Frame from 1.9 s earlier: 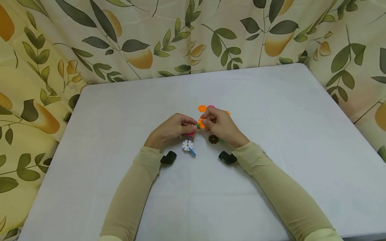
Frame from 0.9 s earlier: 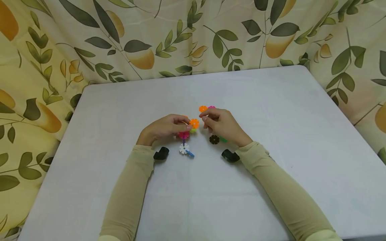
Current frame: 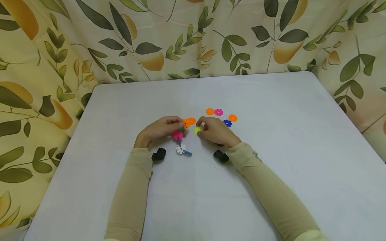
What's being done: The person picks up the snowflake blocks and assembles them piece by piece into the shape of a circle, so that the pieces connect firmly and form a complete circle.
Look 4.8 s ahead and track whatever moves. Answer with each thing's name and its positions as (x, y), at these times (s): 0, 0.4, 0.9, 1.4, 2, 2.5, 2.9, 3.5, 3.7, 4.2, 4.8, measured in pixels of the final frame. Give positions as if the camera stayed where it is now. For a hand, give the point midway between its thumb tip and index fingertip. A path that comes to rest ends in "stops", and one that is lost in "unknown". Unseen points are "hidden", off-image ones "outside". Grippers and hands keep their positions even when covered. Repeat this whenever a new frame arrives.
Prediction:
chain of snowflake blocks: (179, 136) (177, 142) (179, 145) (182, 144) stops
orange snowflake block: (186, 123) (184, 129) (185, 132) (188, 131) (189, 131) (190, 133) (189, 132) (188, 131) stops
yellow-green snowflake block: (198, 131) (202, 130) (198, 126) (194, 126) (192, 129) (192, 130) (193, 128) stops
brown snowflake block: (220, 142) (220, 142) (220, 142) (220, 142) (220, 142) (220, 142) (220, 142) (220, 142) (220, 142) (220, 137) (216, 122)
left hand: (191, 128) (191, 130) (190, 132) (195, 132) (195, 133) (196, 134) (196, 133) (193, 132) (191, 131) (195, 129) (198, 131)
right hand: (204, 130) (210, 131) (206, 129) (203, 130) (201, 130) (200, 132) (208, 126) (230, 122) (226, 133) (228, 138) (225, 121)

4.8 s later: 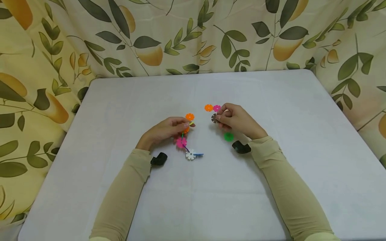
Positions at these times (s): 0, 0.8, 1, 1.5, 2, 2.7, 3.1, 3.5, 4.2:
yellow-green snowflake block: (191, 123) (196, 126) (196, 127) (195, 130) (195, 128) (190, 131) (189, 131) (188, 128) (187, 128)
brown snowflake block: (215, 118) (202, 124) (201, 125) (199, 128) (198, 127) (197, 128) (196, 128) (195, 126) (194, 125)
right hand: (224, 118) (210, 123) (209, 124) (206, 127) (204, 126) (224, 108) (237, 107) (238, 113) (241, 114)

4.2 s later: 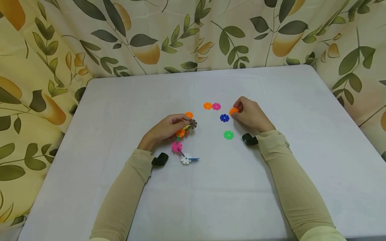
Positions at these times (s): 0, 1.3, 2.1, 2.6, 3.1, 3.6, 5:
chain of snowflake blocks: (177, 147) (188, 151) (186, 152) (184, 152) stops
brown snowflake block: (192, 124) (192, 123) (193, 125) (192, 126) (189, 126) (187, 130) (186, 130)
orange snowflake block: (234, 111) (202, 121) (199, 123) (198, 124) (196, 124) (193, 125) (192, 124)
right hand: (240, 112) (209, 124) (205, 126) (204, 127) (208, 123) (226, 110) (232, 117)

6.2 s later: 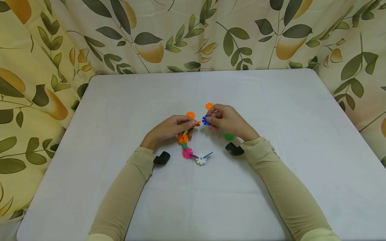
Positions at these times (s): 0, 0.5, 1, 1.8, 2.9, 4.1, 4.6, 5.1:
orange snowflake block: (183, 139) (183, 139) (183, 140) (184, 142) (181, 147) (172, 147) stops
yellow-green snowflake block: (185, 133) (186, 133) (186, 134) (186, 135) (181, 139) (172, 139) stops
brown snowflake block: hidden hidden hidden hidden (182, 133) (172, 133) stops
orange snowflake block: (196, 123) (197, 123) (197, 124) (196, 125) hidden (179, 128) stops
dark blue snowflake block: (206, 120) (205, 120) (204, 120) (200, 123) (195, 123) (185, 124) stops
left hand: (202, 127) (202, 127) (203, 126) (202, 126) (199, 128) (189, 127) stops
right hand: (215, 119) (213, 118) (212, 118) (209, 121) (216, 119) (203, 117) (199, 115) (229, 132)

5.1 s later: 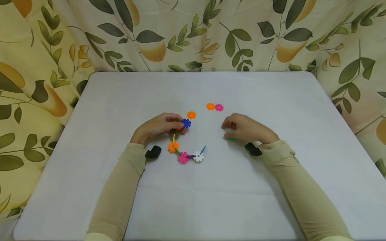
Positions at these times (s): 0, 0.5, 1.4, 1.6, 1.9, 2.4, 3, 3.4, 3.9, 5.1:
brown snowflake block: (174, 131) (174, 131) (174, 132) (173, 132) (173, 132) (174, 132) (175, 132) (175, 132) (177, 133) (173, 139)
green snowflake block: (231, 139) (229, 135) (227, 131) (223, 128) (214, 122) (205, 122) (196, 123) (193, 124) (194, 124) (190, 125)
right hand: (230, 132) (236, 136) (235, 131) (229, 127) (222, 121) (214, 122) (204, 126) (202, 127) (202, 127) (203, 120)

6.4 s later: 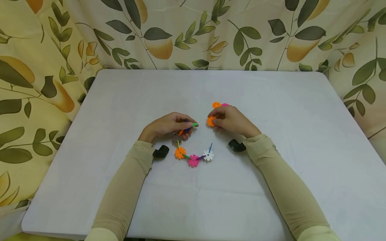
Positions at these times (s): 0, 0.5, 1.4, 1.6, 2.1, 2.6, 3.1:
orange snowflake block: (211, 122) (207, 122) (202, 124) stops
right hand: (218, 121) (214, 120) (209, 122) (209, 122) (208, 123) (208, 123) (216, 116)

